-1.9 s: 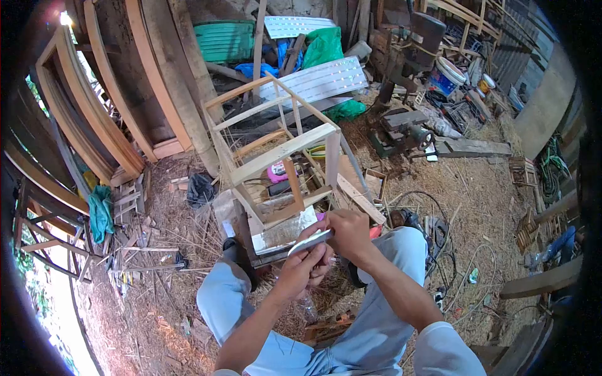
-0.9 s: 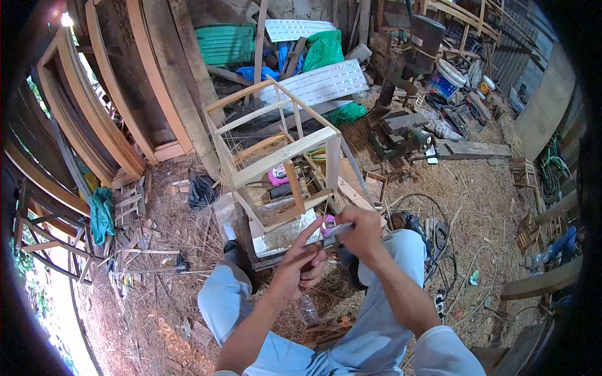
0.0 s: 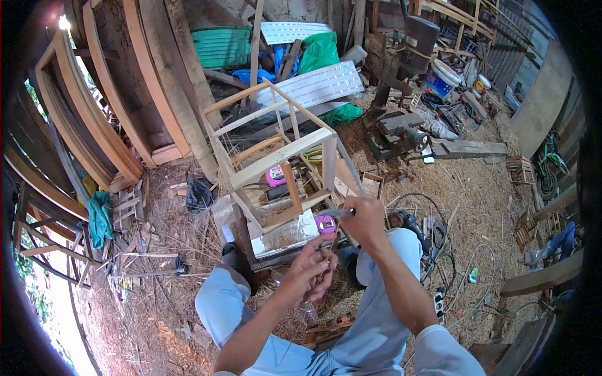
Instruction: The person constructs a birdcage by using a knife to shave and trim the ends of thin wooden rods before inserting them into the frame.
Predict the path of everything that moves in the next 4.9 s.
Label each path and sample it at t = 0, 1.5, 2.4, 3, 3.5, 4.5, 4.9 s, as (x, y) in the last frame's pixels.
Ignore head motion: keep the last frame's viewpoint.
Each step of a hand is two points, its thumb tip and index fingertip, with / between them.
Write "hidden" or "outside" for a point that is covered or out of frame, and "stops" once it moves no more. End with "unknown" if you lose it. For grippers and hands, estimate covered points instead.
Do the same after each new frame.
knife with dark handle: (350, 212) (324, 232) (369, 189) (362, 184) (359, 202) (367, 191) (339, 224)
thin wooden rod: (311, 267) (305, 268) (299, 283) (300, 258) (316, 260) (307, 264) (291, 252)
left hand: (331, 257)/(335, 231) (321, 249)/(320, 225) (316, 255)/(320, 233) (311, 249)/(315, 232) (332, 258)/(333, 235) (317, 261)/(323, 243) (293, 244)/(297, 245)
right hand: (344, 209)/(347, 206) (319, 222)/(321, 218) (352, 189)/(351, 196) (353, 184)/(350, 190) (352, 200)/(355, 195) (359, 189)/(363, 194) (340, 221)/(327, 213)

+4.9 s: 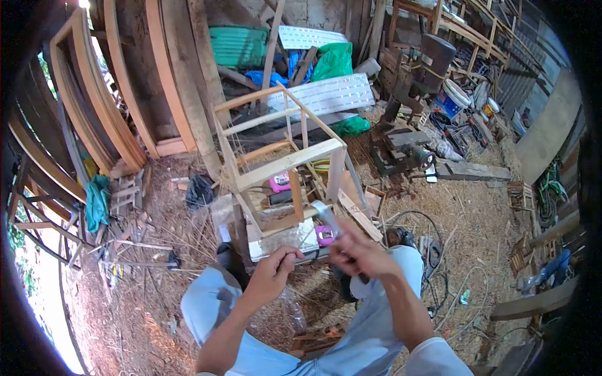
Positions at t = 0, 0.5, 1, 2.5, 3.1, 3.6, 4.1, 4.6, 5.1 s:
knife with dark handle: (340, 236) (317, 267) (358, 237) (318, 260) (353, 240) (320, 251) (337, 255) (331, 248) (337, 246)
thin wooden rod: (290, 259) (290, 276) (293, 273) (284, 266) (262, 267) (256, 263) (251, 265) (255, 258) (257, 264)
left hand: (293, 251)/(296, 252) (295, 277)/(299, 275) (288, 279)/(292, 279) (298, 272)/(302, 261) (287, 266)/(291, 258) (287, 262)/(293, 253) (276, 268)/(282, 261) (274, 256)/(277, 247) (280, 268)/(284, 260)
right hand: (342, 233)/(329, 224) (315, 264)/(299, 266) (355, 236)/(344, 238) (316, 258)/(306, 258) (348, 229)/(341, 230) (316, 247)/(303, 245) (334, 239)/(329, 242) (326, 241)/(317, 227) (330, 241)/(322, 246)

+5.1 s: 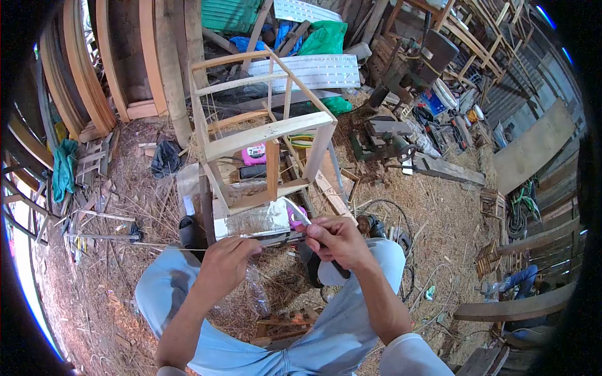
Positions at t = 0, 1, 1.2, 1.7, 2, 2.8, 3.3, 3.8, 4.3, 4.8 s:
knife with dark handle: (315, 234) (325, 226) (302, 237) (384, 201) (312, 235) (322, 230) (314, 236) (331, 221) (308, 229) (330, 224)
thin wooden rod: (224, 248) (222, 244) (227, 249) (201, 241) (215, 243) (215, 245) (212, 242) (218, 245) (209, 245) (206, 248)
left hand: (248, 254)/(254, 246) (250, 246)/(254, 241) (255, 246)/(259, 239) (214, 240)/(214, 235) (239, 237)/(245, 233) (243, 258)/(254, 245) (241, 237)/(251, 227) (245, 244)/(252, 238) (247, 231)/(250, 226) (235, 242)/(244, 237)
right hand: (309, 227)/(298, 233) (321, 212)/(309, 221) (301, 225)/(288, 231) (387, 186)/(377, 183) (310, 220)/(296, 210) (318, 221)/(310, 228) (309, 221)/(297, 214) (328, 209)/(320, 216) (310, 214)/(292, 211) (325, 207)/(312, 217)

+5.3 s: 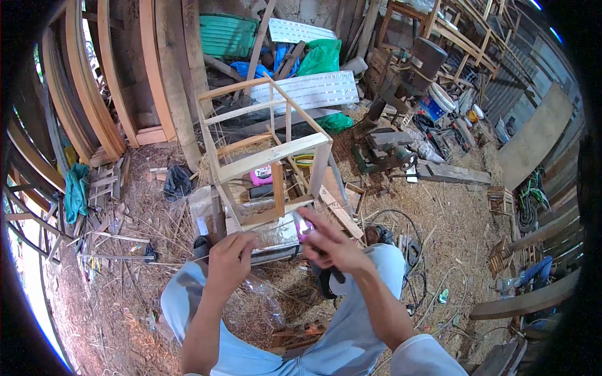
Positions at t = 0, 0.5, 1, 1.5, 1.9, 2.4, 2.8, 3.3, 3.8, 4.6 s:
knife with dark handle: (316, 243) (319, 232) (323, 229) (323, 229) (326, 224) (344, 222) (333, 226) (329, 228) (330, 228) (352, 223)
thin wooden rod: (216, 257) (219, 254) (218, 258) (218, 259) (215, 259) (217, 257) (222, 253) (226, 253) (224, 261) (220, 245)
left hand: (252, 243)/(253, 235) (254, 247)/(259, 240) (255, 253)/(259, 247) (260, 255)/(263, 249) (251, 251)/(256, 246) (249, 247)/(251, 243) (256, 245)/(259, 240) (252, 251)/(261, 245) (245, 262)/(256, 255) (251, 241)/(253, 235)
right hand: (316, 225)/(306, 210) (318, 221)/(304, 216) (319, 222)/(315, 232) (320, 220)/(316, 224) (321, 214)/(315, 220) (352, 205)/(330, 200) (334, 213)/(317, 201) (328, 219)/(309, 221) (329, 222)/(324, 226) (363, 204)/(344, 186)

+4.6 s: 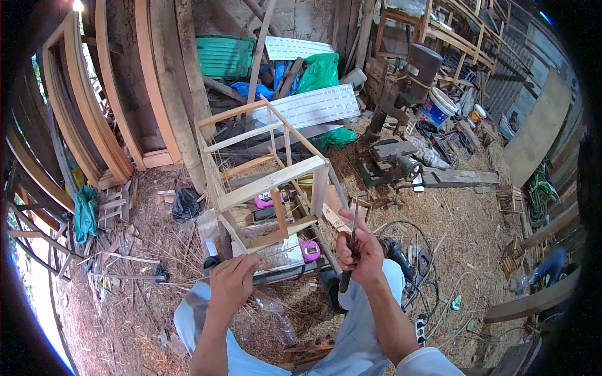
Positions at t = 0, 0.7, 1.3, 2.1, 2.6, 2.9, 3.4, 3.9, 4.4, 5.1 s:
knife with dark handle: (352, 244) (323, 248) (318, 253) (306, 251) (367, 229) (346, 240) (328, 229) (313, 230) (317, 232) (278, 271)
thin wooden rod: (224, 269) (225, 272) (216, 267) (232, 271) (207, 264) (221, 259) (242, 245) (251, 237) (230, 236) (207, 249)
left hand: (253, 265)/(255, 259) (249, 271)/(258, 266) (242, 261)/(246, 260) (260, 268)/(267, 259) (213, 266)/(217, 257) (231, 262)/(236, 257) (251, 249)/(255, 241) (259, 242)/(265, 231) (236, 244)/(238, 236) (210, 242)/(201, 239)
right hand: (361, 225)/(343, 208) (322, 236)/(307, 244) (324, 240)/(310, 229) (303, 246)/(287, 248) (369, 210)/(356, 215) (338, 225)/(328, 230) (323, 211)/(318, 213) (305, 206)/(305, 203) (311, 206)/(308, 204) (261, 261)/(258, 260)

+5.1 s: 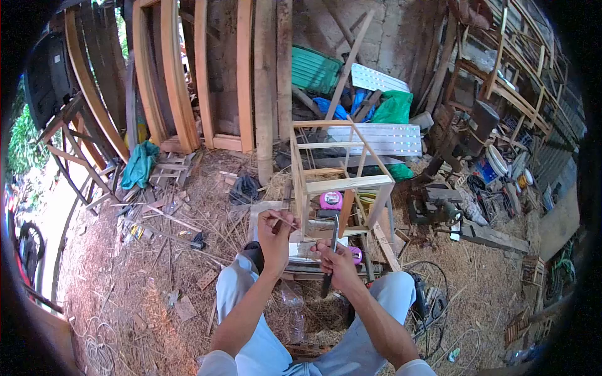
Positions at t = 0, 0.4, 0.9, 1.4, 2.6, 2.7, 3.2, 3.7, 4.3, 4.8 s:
knife with dark handle: (332, 256) (334, 255) (343, 263) (350, 268) (359, 264) (358, 264) (353, 265) (394, 257) (356, 268) (370, 265)
thin wooden rod: (282, 221) (282, 203) (296, 253) (304, 259) (297, 258) (298, 258) (302, 260) (304, 261) (298, 258) (297, 257)
left hand: (289, 215)/(281, 211) (319, 235)/(322, 227) (323, 252)/(326, 250) (332, 267)/(333, 266) (318, 278)/(331, 268) (320, 278)/(332, 269) (338, 276)/(339, 271) (322, 274)/(325, 270) (332, 271)/(335, 267) (312, 271)/(322, 263)
right hand: (322, 243)/(319, 243) (329, 238)/(324, 240) (345, 251)/(333, 244) (347, 263)/(336, 259) (355, 257)/(347, 262) (355, 258)/(346, 264) (350, 258)/(346, 264) (392, 245)/(381, 246) (355, 259)/(341, 257) (366, 260)/(356, 259)

